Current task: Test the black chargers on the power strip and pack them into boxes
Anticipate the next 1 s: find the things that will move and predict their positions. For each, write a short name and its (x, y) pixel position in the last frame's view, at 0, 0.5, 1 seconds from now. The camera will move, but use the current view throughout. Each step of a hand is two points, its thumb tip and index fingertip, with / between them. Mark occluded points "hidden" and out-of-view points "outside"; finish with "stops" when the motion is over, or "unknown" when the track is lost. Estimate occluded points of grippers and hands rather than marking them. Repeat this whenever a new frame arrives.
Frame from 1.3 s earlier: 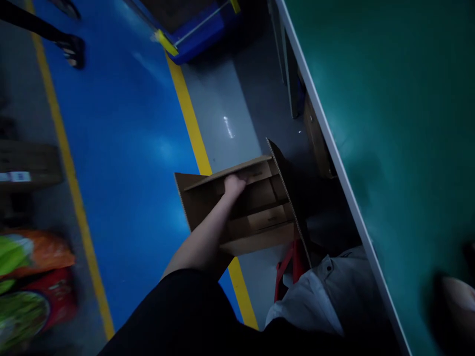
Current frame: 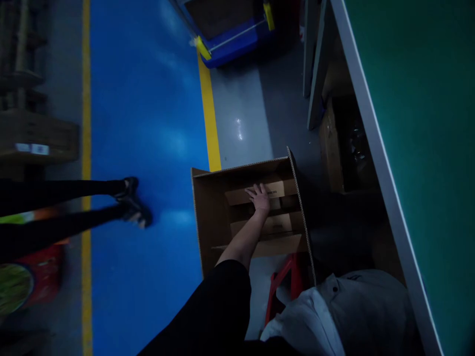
flat closed cardboard box: (256, 193) (256, 180) hidden
left hand: (267, 197)/(262, 186) (264, 184)/(256, 173) unknown

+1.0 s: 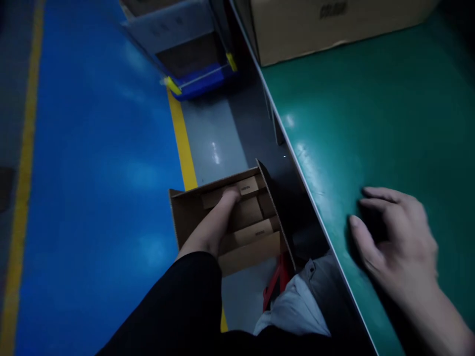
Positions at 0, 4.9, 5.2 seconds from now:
right hand: (353, 219)/(359, 204) outside outside

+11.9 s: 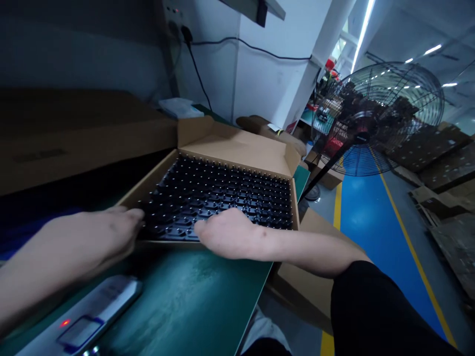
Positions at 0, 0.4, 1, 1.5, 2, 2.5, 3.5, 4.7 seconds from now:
row of black chargers: (171, 227) (161, 230) hidden hidden hidden hidden hidden hidden
right hand: (219, 233)/(209, 234) (218, 230)/(209, 230) outside/(169, 355) outside outside outside unknown

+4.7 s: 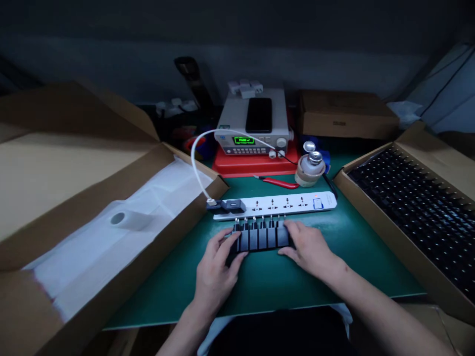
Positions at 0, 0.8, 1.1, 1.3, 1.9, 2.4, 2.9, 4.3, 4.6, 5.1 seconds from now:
flat cardboard box of black chargers: (419, 210) (419, 210) (419, 210) (412, 215) (409, 210) (416, 208) (423, 212) stops
row of black chargers: hidden hidden hidden hidden hidden (425, 258) (421, 255) (363, 258) (358, 253) (340, 234)
right hand: (280, 250)/(281, 227) (296, 263)/(298, 230) outside/(474, 254) outside outside (465, 299)/(461, 302) (467, 298)/(458, 302) (372, 276)/(370, 261) (366, 265)/(370, 256) (342, 243)/(346, 226)

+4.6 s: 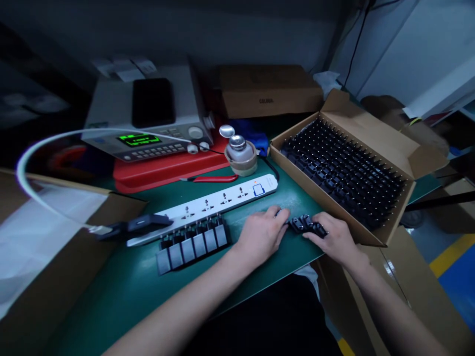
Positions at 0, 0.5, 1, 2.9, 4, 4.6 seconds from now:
row of black chargers: (192, 246) (192, 246) (191, 246) hidden (176, 251) (163, 258)
row of black chargers: (301, 224) (284, 212) (276, 213) hidden (240, 224) (240, 224)
small bunch of black chargers: hidden hidden hidden hidden (294, 145) (273, 169)
left hand: (284, 226)/(285, 217) (280, 227)/(268, 193) (203, 259)/(189, 238) unknown
right hand: (308, 232)/(312, 223) (286, 220)/(291, 203) (261, 232)/(268, 206) unknown

